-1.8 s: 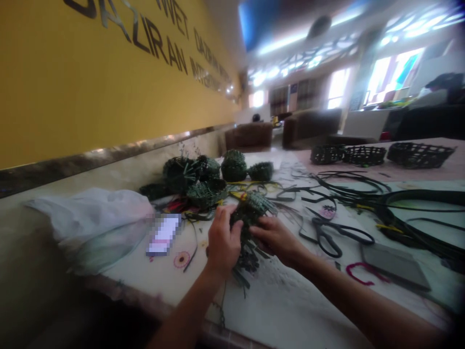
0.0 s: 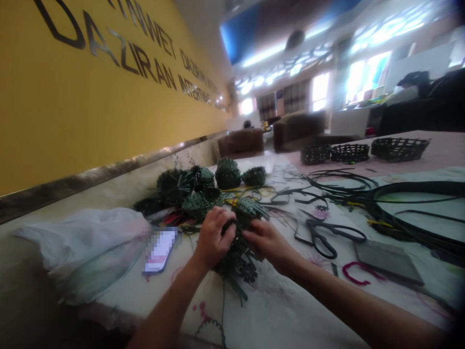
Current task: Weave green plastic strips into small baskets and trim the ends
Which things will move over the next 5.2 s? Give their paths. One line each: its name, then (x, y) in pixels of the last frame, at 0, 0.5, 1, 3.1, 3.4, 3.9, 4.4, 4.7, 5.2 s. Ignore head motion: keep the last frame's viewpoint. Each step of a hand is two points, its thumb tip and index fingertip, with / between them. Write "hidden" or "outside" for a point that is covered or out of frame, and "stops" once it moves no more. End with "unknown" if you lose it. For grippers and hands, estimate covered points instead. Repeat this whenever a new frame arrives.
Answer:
unfinished green woven basket: (239, 238) (231, 240) (216, 227) (247, 240) (244, 241) (240, 238) (240, 234) (242, 236) (246, 235)
left hand: (233, 225)/(237, 222) (227, 223)/(224, 210) (194, 216)/(194, 207) (225, 232)/(223, 213) (221, 224)/(215, 216) (231, 227)/(219, 213) (225, 223)/(218, 210) (235, 235)/(239, 230) (241, 240)/(243, 244)
right hand: (239, 234)/(252, 239) (242, 224)/(241, 225) (243, 223)/(245, 211) (257, 220)/(259, 224) (267, 206)/(268, 207) (243, 240)/(244, 237) (249, 238)/(256, 248) (252, 233)/(262, 247) (257, 228)/(268, 242)

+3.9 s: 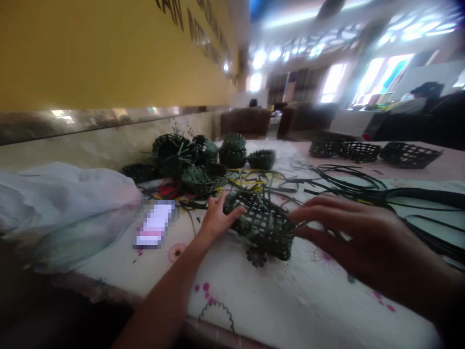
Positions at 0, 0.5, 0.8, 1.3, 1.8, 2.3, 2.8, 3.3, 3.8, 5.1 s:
unfinished green woven basket: (262, 223) (258, 218) (264, 220) (264, 219) (256, 214) (264, 212) (263, 206) (268, 202) (287, 204) (296, 206)
left hand: (244, 209)/(226, 191) (241, 203)/(229, 187) (256, 218)/(260, 214) (257, 225)/(258, 229) (262, 225)/(265, 231) (260, 223)/(260, 229) (267, 224)/(267, 227) (269, 225)/(269, 228) (280, 189)/(277, 200) (300, 208)/(299, 215)
right hand: (293, 230)/(286, 225) (274, 224)/(278, 235) (279, 219)/(287, 236) (281, 213)/(291, 230) (273, 225)/(266, 225) (284, 254)/(270, 252) (282, 256)/(268, 250) (279, 255)/(270, 250) (295, 226)/(288, 226) (302, 211)/(304, 181)

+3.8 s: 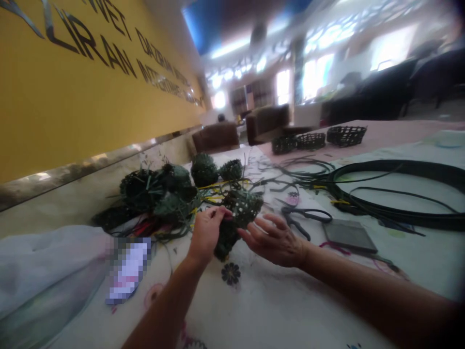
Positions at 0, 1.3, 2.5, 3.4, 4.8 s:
left hand: (226, 205)/(230, 214) (241, 220)/(245, 226) (226, 211)/(223, 210) (237, 215)/(240, 215) (236, 218)/(232, 226)
right hand: (247, 236)/(240, 238) (244, 222)/(245, 192) (253, 212)/(258, 183) (243, 226)/(246, 190) (249, 221)/(251, 190)

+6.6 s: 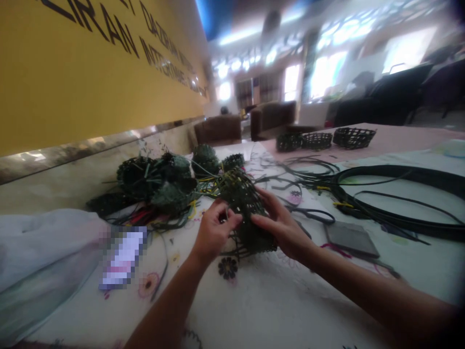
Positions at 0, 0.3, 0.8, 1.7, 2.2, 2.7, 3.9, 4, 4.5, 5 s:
left hand: (242, 214)/(232, 225) (242, 213)/(230, 220) (241, 210)/(238, 212) (244, 212)/(241, 212) (238, 217)/(233, 216) (243, 213)/(233, 219) (245, 215)/(243, 220) (246, 214)/(243, 221) (243, 213)/(240, 215) (241, 214)/(237, 220)

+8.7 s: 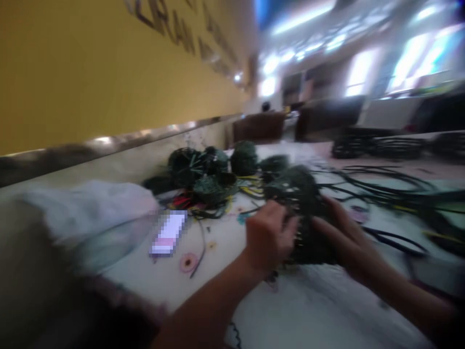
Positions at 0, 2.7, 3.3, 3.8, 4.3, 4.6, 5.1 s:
unfinished green woven basket: (302, 215) hidden hidden (287, 211) (294, 213) stops

